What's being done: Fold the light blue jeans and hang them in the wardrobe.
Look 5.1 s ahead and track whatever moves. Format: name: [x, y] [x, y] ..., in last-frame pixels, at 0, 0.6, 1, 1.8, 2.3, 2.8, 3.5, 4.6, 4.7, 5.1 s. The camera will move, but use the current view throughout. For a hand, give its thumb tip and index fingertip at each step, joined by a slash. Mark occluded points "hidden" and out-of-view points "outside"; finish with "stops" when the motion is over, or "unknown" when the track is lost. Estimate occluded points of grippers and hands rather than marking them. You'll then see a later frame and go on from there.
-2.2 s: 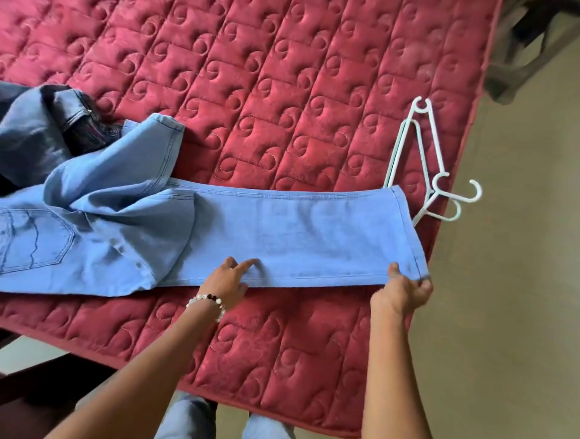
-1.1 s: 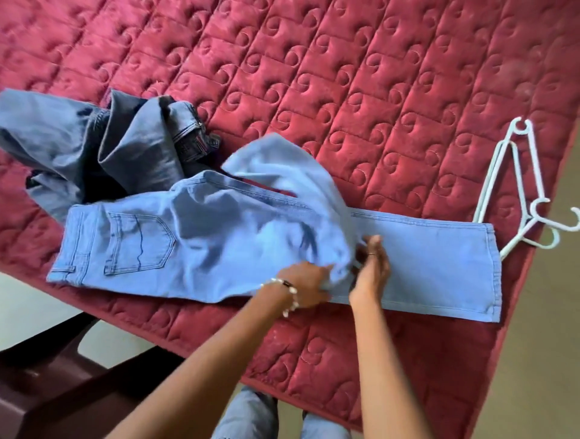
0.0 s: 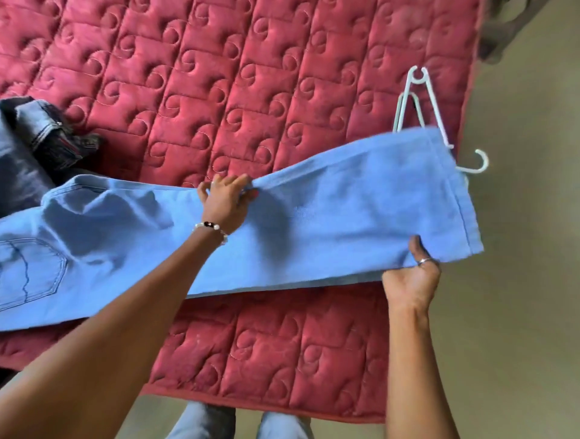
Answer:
light blue jeans: [217, 240] [205, 246] [206, 249] [103, 259] [66, 260] [56, 254] [62, 259] [207, 238] [221, 224] [255, 239]
left hand: [253, 193]/[248, 191] [278, 286]/[278, 256] [266, 298]/[276, 270] [51, 276]/[68, 277] [4, 300]/outside outside outside [101, 257]/[104, 234] [116, 249]/[108, 236] [177, 279]/[157, 283]
right hand: [404, 238]/[413, 218] [417, 264]/[420, 253] [358, 267]/[358, 287] [155, 272]/[155, 282] [76, 334]/[67, 323] [149, 291]/[153, 272] [169, 269]/[189, 267] [350, 248]/[350, 237] [369, 250]/[369, 239] [371, 284]/[368, 279]

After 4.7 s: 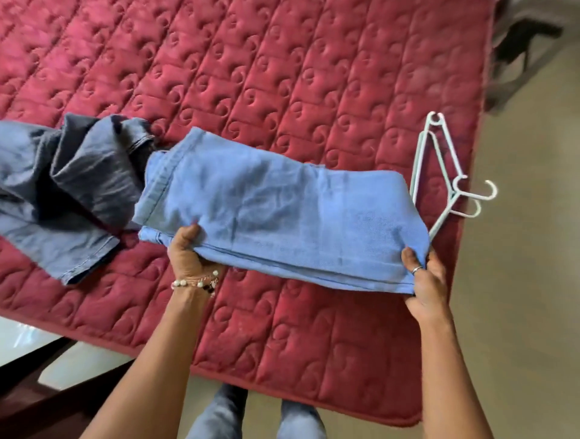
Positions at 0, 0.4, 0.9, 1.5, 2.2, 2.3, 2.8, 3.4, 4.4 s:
light blue jeans: [285, 217] [294, 243] [290, 238] [290, 238] [291, 237] [287, 237] [285, 233] [243, 228] [238, 213]
white notched plastic hanger: [440, 181] [440, 181] [448, 188] [432, 216] [394, 260] [392, 260] [369, 255] [301, 229] [282, 190]
left hand: [203, 230]/[204, 217] [230, 269]/[211, 272] [347, 233]/[348, 216] [323, 233]/[328, 229] [399, 286]/[376, 271] [394, 293]/[375, 278] [347, 241]/[343, 240] [191, 233]/[188, 228] [227, 237]/[211, 213]
right hand: [403, 249]/[404, 239] [397, 289]/[394, 285] [436, 210]/[441, 218] [431, 257]/[426, 254] [413, 264]/[409, 269] [410, 266]/[408, 270] [382, 263]/[386, 263] [320, 245]/[322, 241] [306, 186]/[298, 190]

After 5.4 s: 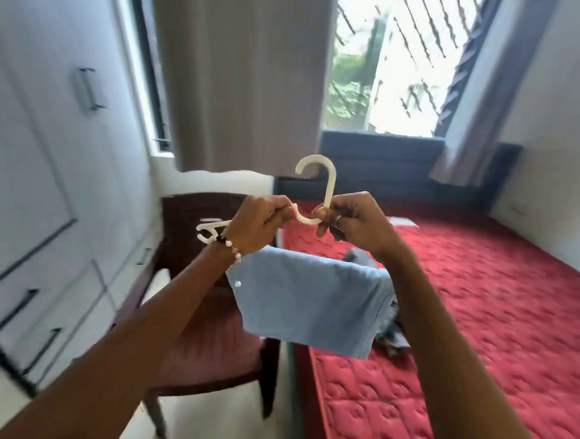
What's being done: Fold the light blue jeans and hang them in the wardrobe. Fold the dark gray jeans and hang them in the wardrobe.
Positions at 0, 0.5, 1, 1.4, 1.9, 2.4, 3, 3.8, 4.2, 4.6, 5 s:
light blue jeans: [313, 299] outside hidden hidden hidden hidden hidden hidden hidden hidden hidden
right hand: [319, 214]/[319, 224] outside unknown

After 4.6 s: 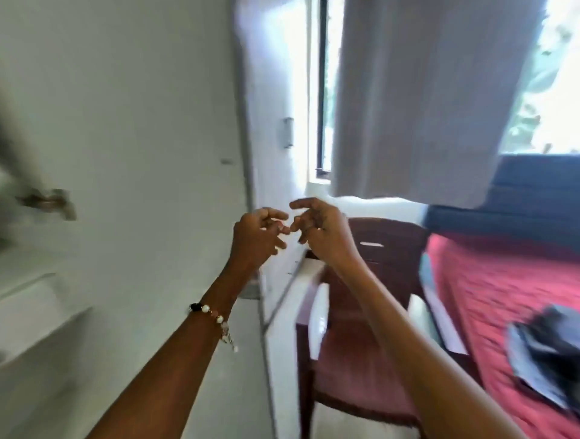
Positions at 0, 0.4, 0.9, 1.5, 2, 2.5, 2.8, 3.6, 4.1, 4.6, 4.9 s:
dark gray jeans: [548, 353] [548, 353] [548, 353] [548, 353] outside outside outside outside outside outside outside
left hand: [278, 226]/[287, 222] [466, 288]/[480, 286] [510, 313]/[523, 315] [543, 330]/[552, 335] outside outside [549, 356]/[542, 356] outside outside outside outside
right hand: [313, 231]/[292, 211] [517, 292]/[503, 275] outside outside outside outside outside outside outside outside outside

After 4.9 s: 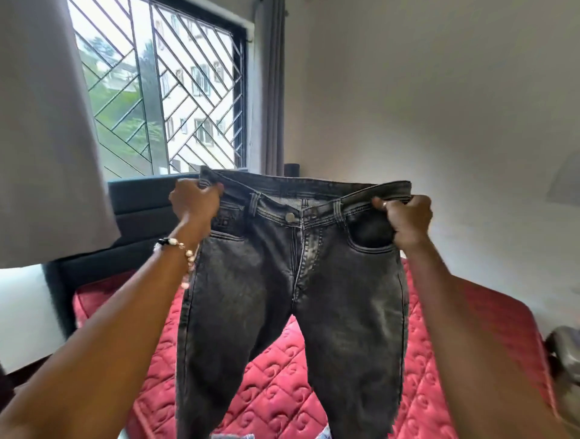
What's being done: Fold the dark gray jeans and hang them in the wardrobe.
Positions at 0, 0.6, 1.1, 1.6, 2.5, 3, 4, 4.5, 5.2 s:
dark gray jeans: [295, 285] [294, 283] [309, 278] [308, 263] [369, 302] [295, 426] [293, 419] [288, 434] outside
left hand: [223, 183]/[213, 195] [299, 170]/[301, 187] [313, 192]/[326, 139] [301, 124]/[311, 100] [282, 250]/[274, 240] [179, 387]/[182, 384] outside/[324, 425] [274, 388]/[270, 389] [295, 398]/[289, 409]
right hand: [368, 198]/[383, 202] [282, 210]/[287, 185] [315, 188]/[312, 160] [317, 283]/[319, 274] [418, 317]/[417, 313] outside outside outside outside

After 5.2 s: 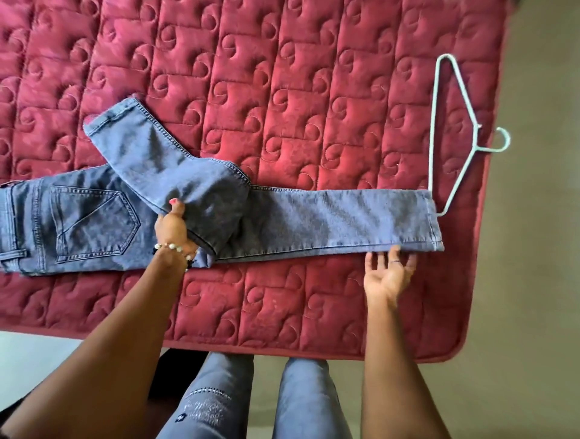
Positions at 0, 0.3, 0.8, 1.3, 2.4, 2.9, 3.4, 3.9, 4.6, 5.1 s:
dark gray jeans: [227, 217] [236, 217] [229, 220] [238, 222] [214, 219] [122, 226] [119, 220] [133, 223] [231, 185] [298, 196]
left hand: [178, 194]/[182, 201] [212, 202]/[215, 200] [311, 260]/[332, 241] [308, 267]/[323, 231] [292, 243]/[295, 234] outside/[47, 240] [46, 230]/[33, 229] [27, 240]/[59, 268] [145, 198]/[148, 191] [289, 225]/[275, 190]
right hand: [385, 248]/[408, 247] [406, 238]/[425, 234] [370, 240]/[370, 236] [424, 210]/[432, 205] [349, 212]/[353, 208] [102, 270]/[84, 253] [178, 233]/[179, 217] [216, 224]/[245, 224] [345, 203]/[348, 196] [365, 230]/[378, 191]

